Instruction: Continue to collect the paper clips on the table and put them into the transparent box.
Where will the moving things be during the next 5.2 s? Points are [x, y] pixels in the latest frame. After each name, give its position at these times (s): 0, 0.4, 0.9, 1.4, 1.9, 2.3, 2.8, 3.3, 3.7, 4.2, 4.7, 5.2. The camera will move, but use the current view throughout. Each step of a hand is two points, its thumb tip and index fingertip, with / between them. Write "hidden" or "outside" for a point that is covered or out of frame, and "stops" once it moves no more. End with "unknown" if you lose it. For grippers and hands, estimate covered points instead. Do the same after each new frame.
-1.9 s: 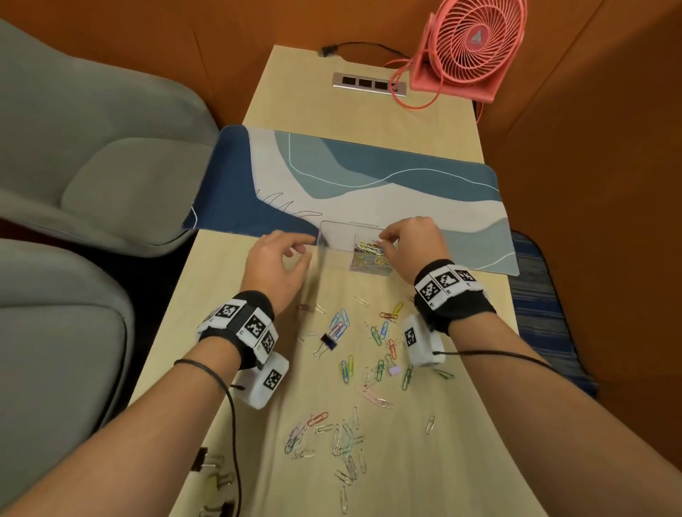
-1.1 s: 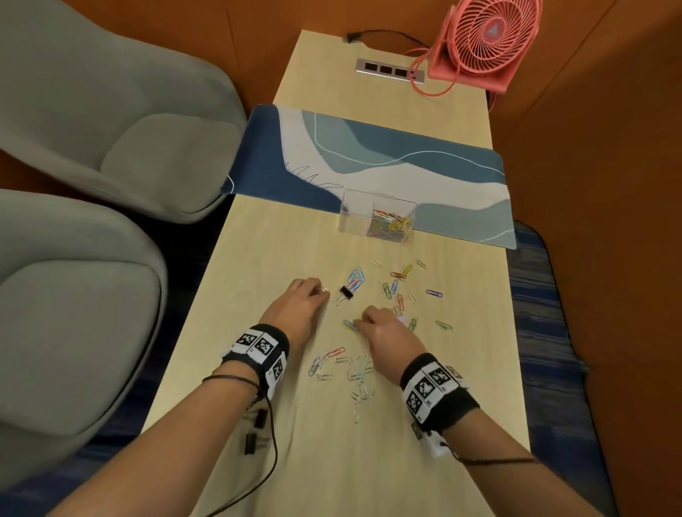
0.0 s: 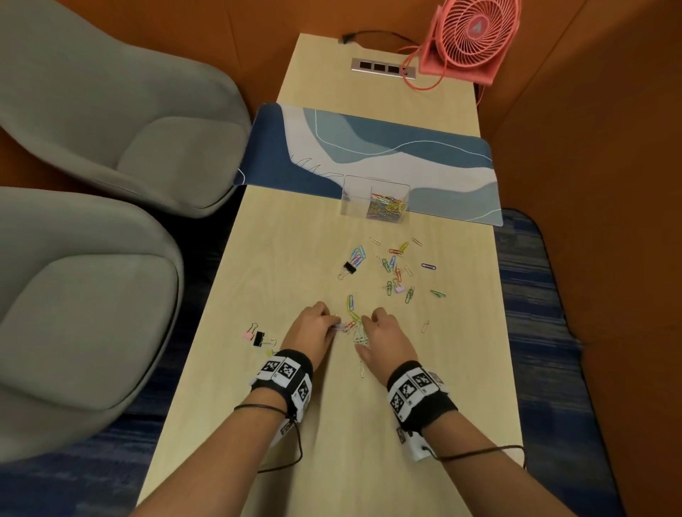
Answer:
black binder clip: [350, 268] [350, 268] [350, 268] [350, 268] [350, 268] [350, 268] [350, 268] [331, 259] [326, 253] [322, 246] stops
large white paper clip: hidden hidden [391, 274] [425, 188] [427, 191] [417, 190] [386, 190] hidden hidden hidden hidden hidden
bunch of pink and white paper clips: [341, 328] [332, 320] [338, 271] [389, 172] [387, 191] [385, 193] hidden hidden hidden hidden hidden hidden
left hand: [331, 332]/[338, 324] [328, 322]/[332, 316] [344, 275]/[348, 271] [391, 178]/[393, 172] [389, 193]/[392, 189] [373, 187]/[386, 185] [327, 232]/[335, 227] [343, 262]/[344, 252] [335, 253]/[348, 246] [344, 302]/[365, 291] [344, 347]/[347, 332] [342, 326]/[343, 325]
right hand: [359, 347]/[365, 329] [376, 331]/[370, 338] [391, 282]/[391, 279] [422, 202]/[422, 199] [424, 203]/[425, 201] [407, 190]/[407, 187] [388, 188]/[385, 184] [372, 230]/[360, 224] [380, 303]/[360, 284] [397, 285]/[376, 272] [388, 336]/[377, 324] [382, 351]/[370, 347]

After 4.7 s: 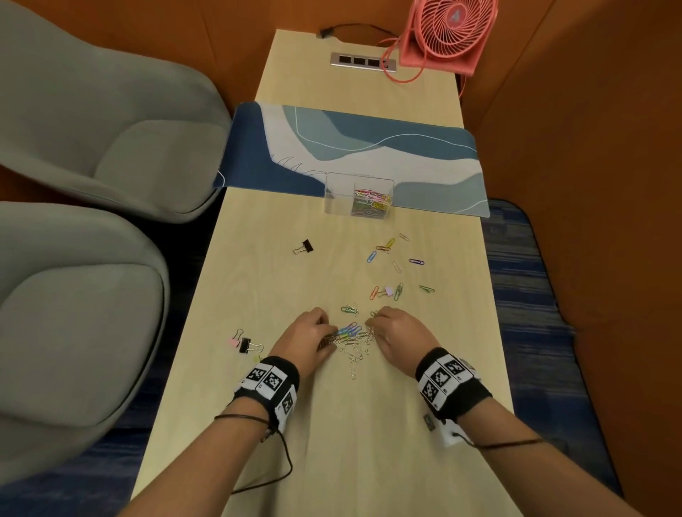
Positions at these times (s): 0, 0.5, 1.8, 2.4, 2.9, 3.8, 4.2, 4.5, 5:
bunch of blue and green paper clips: [353, 334] [351, 332] [404, 181] [397, 178] [372, 190] hidden hidden hidden hidden
left hand: [333, 349]/[336, 333] [330, 328]/[331, 327] [369, 179]/[370, 178] [361, 188]/[373, 185] [328, 202]/[337, 194] [331, 320]/[351, 307] [331, 375]/[334, 330] [330, 354]/[338, 340] [320, 348]/[327, 339]
right hand: [378, 336]/[366, 324] [373, 352]/[360, 348] [406, 182]/[406, 179] [398, 181]/[401, 178] [379, 188]/[374, 189] [384, 324]/[367, 312] [355, 367]/[359, 350] [348, 370]/[354, 343] [357, 345]/[347, 345]

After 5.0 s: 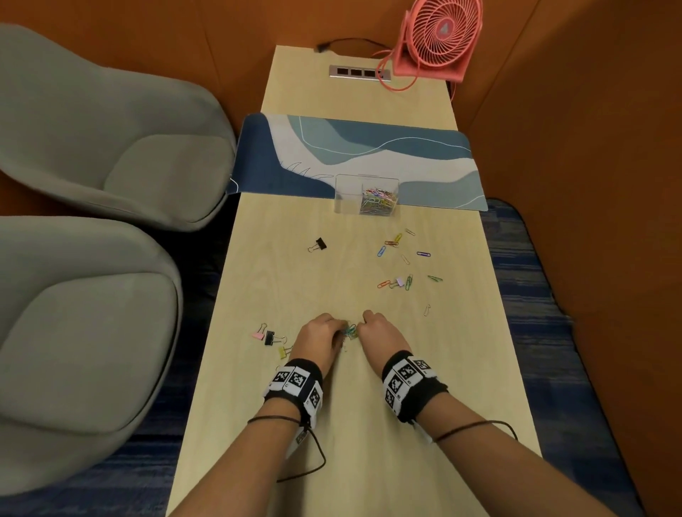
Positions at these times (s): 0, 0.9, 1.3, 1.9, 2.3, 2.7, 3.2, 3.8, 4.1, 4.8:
bunch of green and silver paper clips: [347, 330] [355, 318] [357, 266] [385, 176] [386, 187] [385, 189] hidden hidden hidden hidden
left hand: [341, 336]/[346, 327] [353, 317]/[352, 322] [354, 273]/[357, 272] [382, 178]/[383, 178] [381, 187]/[386, 185] [380, 185]/[386, 180] [356, 204]/[362, 200] [386, 251]/[402, 234] [364, 280]/[382, 267] [361, 353]/[349, 321]
right hand: [376, 331]/[365, 332] [390, 325]/[391, 319] [407, 262]/[405, 261] [418, 180]/[419, 178] [409, 188]/[413, 185] [404, 182]/[408, 178] [396, 185]/[383, 184] [422, 254]/[406, 236] [427, 284]/[405, 267] [444, 322]/[425, 294]

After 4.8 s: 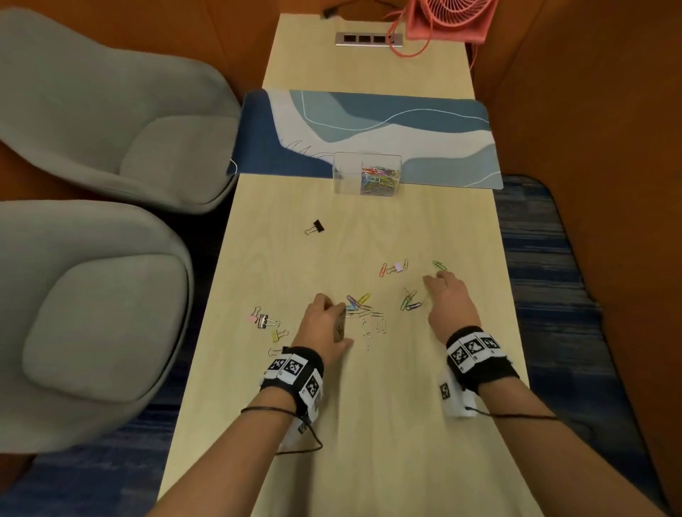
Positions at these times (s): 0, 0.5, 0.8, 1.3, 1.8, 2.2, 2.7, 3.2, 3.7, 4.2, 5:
dark purple paper clip: [415, 306] [412, 307] [407, 303] [399, 296] [391, 288] [414, 179] [411, 153] [396, 158] hidden hidden hidden
bunch of yellow and blue paper clips: [358, 302] [363, 304] [360, 306] [355, 308] [341, 251] [379, 165] [386, 168] [383, 167] hidden hidden hidden
left hand: [354, 339]/[343, 306] [376, 338]/[369, 300] [351, 325]/[360, 315] [357, 309]/[356, 304] [349, 256]/[349, 253] [378, 166]/[375, 162] [387, 169]/[385, 164] [372, 167]/[379, 165] [359, 216]/[369, 217] [352, 275]/[386, 261] [349, 349]/[335, 313]
right hand: [444, 309]/[425, 280] [432, 311]/[415, 280] [375, 327]/[384, 311] [383, 317]/[374, 319] [391, 284]/[393, 282] [419, 171]/[417, 171] [416, 146]/[416, 148] [398, 155]/[398, 151] [400, 163]/[390, 162] [428, 290]/[407, 261] [425, 310]/[408, 287]

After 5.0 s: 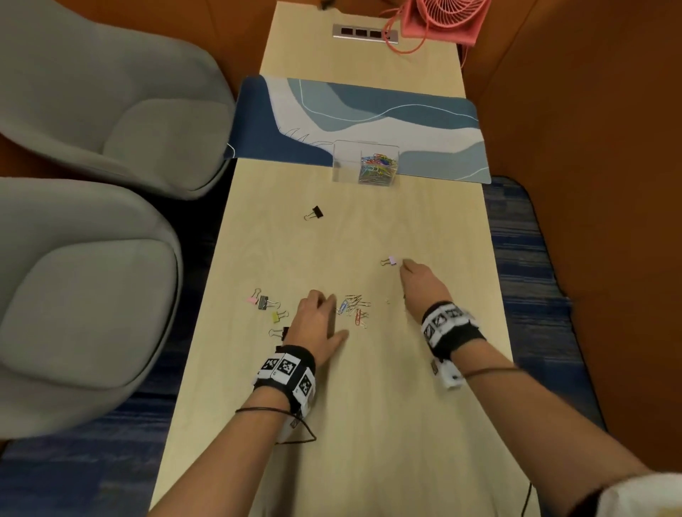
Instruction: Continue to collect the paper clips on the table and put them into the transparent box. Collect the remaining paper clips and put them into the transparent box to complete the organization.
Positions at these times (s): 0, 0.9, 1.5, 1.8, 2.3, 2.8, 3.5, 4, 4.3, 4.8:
bunch of silver paper clips: hidden hidden hidden [359, 313] [359, 313] [359, 313] [359, 313] [352, 316] [346, 317] [334, 320]
left hand: [348, 329]/[335, 295] [346, 310]/[351, 308] [339, 304]/[341, 300] [334, 271]/[337, 269] [363, 145]/[363, 142] [380, 155]/[381, 152] [341, 217]/[352, 215] [331, 326]/[344, 313] [327, 329]/[333, 324] [314, 321]/[323, 319]
right hand: [420, 293]/[404, 272] [364, 332]/[369, 313] [370, 295]/[363, 297] [374, 290]/[376, 289] [407, 165]/[410, 163] [408, 147]/[413, 145] [392, 170]/[382, 169] [370, 343]/[358, 322] [381, 351]/[368, 344] [360, 320]/[351, 323]

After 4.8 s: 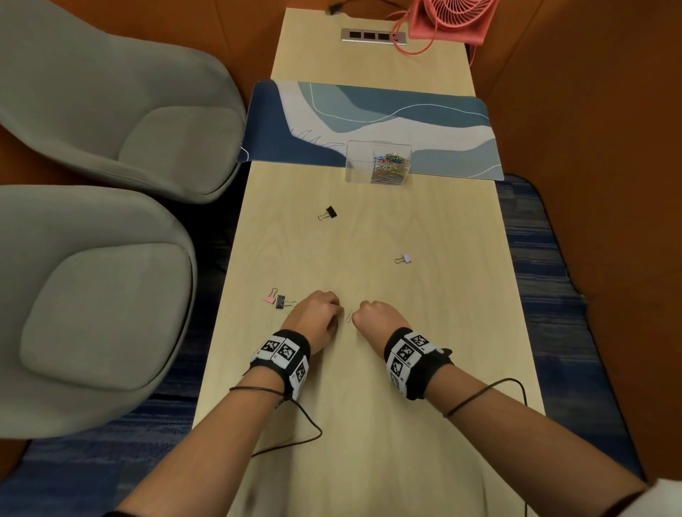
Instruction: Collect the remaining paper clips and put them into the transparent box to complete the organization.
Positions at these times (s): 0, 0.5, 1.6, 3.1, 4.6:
bunch of silver paper clips: [351, 318] hidden [366, 308] [421, 185] hidden
left hand: [331, 319]/[340, 317] [352, 313]/[348, 315] [344, 318]/[347, 308] [381, 178]/[378, 175] [287, 254]/[305, 253]
right hand: [378, 317]/[368, 321] [391, 306]/[391, 305] [378, 320]/[376, 314] [425, 174]/[428, 171] [410, 249]/[398, 242]

